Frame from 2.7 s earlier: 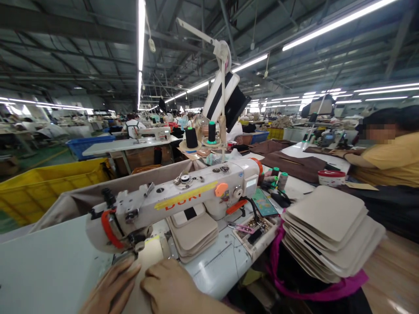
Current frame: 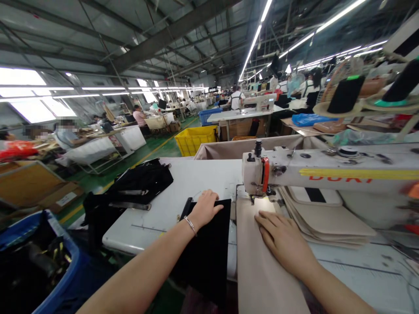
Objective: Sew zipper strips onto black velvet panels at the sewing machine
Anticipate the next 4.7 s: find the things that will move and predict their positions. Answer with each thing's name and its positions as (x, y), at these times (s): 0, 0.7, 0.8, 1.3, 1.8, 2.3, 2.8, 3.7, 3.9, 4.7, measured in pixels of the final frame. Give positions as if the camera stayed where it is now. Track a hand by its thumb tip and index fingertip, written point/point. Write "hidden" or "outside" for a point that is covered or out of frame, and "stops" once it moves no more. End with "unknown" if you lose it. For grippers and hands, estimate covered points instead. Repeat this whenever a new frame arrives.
black velvet panel with strip: (206, 244) (180, 238) (211, 253) (238, 260) (240, 260) (239, 258) (236, 243) (234, 234) (233, 230) (233, 199)
beige padded panel: (265, 266) (265, 268) (264, 268) (282, 272) (283, 274) (282, 274) (275, 254) (272, 234) (270, 227) (266, 210)
left hand: (223, 207)/(221, 201) (193, 189)/(192, 185) (229, 206)/(230, 206) (249, 205)/(249, 206) (249, 205)/(251, 204) (249, 214)/(254, 208) (257, 270)/(262, 246) (254, 278)/(266, 263) (256, 279)/(266, 268) (249, 236)/(258, 234)
right hand: (265, 230)/(256, 218) (263, 230)/(256, 217) (263, 230)/(256, 217) (264, 228)/(256, 214) (260, 230)/(256, 212) (261, 229)/(257, 213) (269, 248)/(261, 229) (276, 268)/(263, 245) (275, 267)/(262, 242) (269, 255)/(259, 235)

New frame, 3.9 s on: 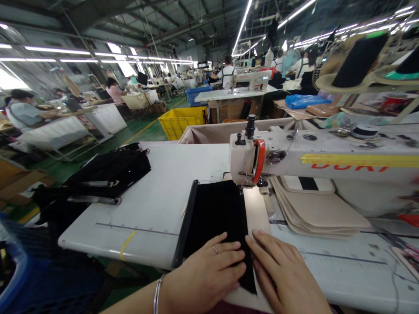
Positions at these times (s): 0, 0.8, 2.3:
black velvet panel with strip: (216, 227) (218, 190) (216, 164)
beige padded panel: (258, 222) (254, 202) (253, 191)
left hand: (239, 286)/(251, 272) (234, 232)/(244, 229) (233, 194)/(240, 194)
right hand: (261, 265)/(248, 240) (255, 251)/(246, 230) (246, 213)/(243, 198)

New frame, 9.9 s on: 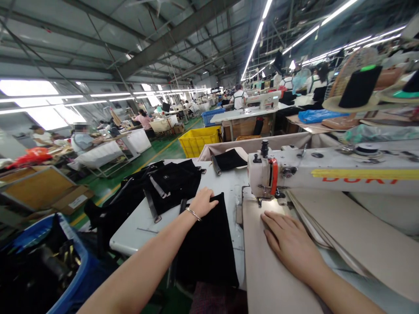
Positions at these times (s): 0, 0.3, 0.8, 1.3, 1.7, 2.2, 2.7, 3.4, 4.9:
black velvet panel with strip: (206, 240) (177, 232) (243, 267) (247, 265) (247, 265) (245, 265) (242, 254) (238, 244) (236, 191)
beige padded panel: (275, 266) (278, 277) (296, 284) (295, 280) (296, 282) (294, 283) (287, 254) (283, 243) (273, 210)
left hand: (218, 201)/(214, 200) (175, 178)/(175, 177) (256, 212)/(255, 211) (256, 207)/(257, 208) (260, 218)/(262, 215) (257, 219)/(262, 213) outside outside/(280, 294) (257, 223)/(263, 222)
right hand: (269, 232)/(262, 217) (270, 232)/(262, 217) (271, 230)/(264, 217) (268, 229)/(263, 213) (267, 230)/(263, 215) (268, 229)/(262, 212) (301, 301)/(279, 269) (295, 294)/(275, 263) (272, 243)/(267, 226)

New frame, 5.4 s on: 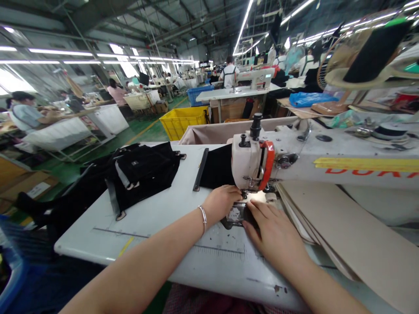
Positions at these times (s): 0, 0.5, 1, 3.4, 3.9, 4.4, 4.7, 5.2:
black velvet panel with strip: (143, 163) (143, 163) (143, 163) (143, 163) (143, 163) (143, 163) (140, 163) (134, 168)
beige padded panel: (357, 235) (357, 235) (357, 235) (255, 270) (254, 263) (251, 243) (251, 237) (249, 242)
left hand: (238, 201)/(243, 202) (237, 199)/(242, 201) (236, 197)/(242, 200) (248, 238)/(252, 217) (247, 231)/(250, 212) (220, 199)/(226, 191) (157, 173)/(157, 167) (137, 171)/(136, 165)

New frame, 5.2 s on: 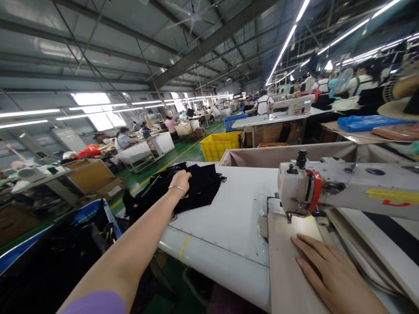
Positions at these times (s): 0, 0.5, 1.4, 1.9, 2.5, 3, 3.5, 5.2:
black velvet panel with strip: (193, 181) (169, 178) (272, 278) (275, 276) (276, 274) (278, 273) (279, 281) (275, 254)
beige padded panel: (300, 269) (301, 273) outside outside outside (328, 300) (333, 313) (323, 278)
left hand: (194, 184)/(193, 179) (173, 169)/(177, 167) (284, 226)/(280, 223) (285, 221)/(282, 220) (286, 234)/(293, 230) (288, 257)/(290, 240) (284, 236)/(284, 234) (301, 288)/(309, 270)
right hand: (301, 265)/(295, 242) (301, 264)/(295, 241) (301, 249)/(294, 230) (299, 249)/(294, 227) (300, 249)/(293, 231) (312, 279)/(301, 256) (322, 296)/(305, 268) unknown

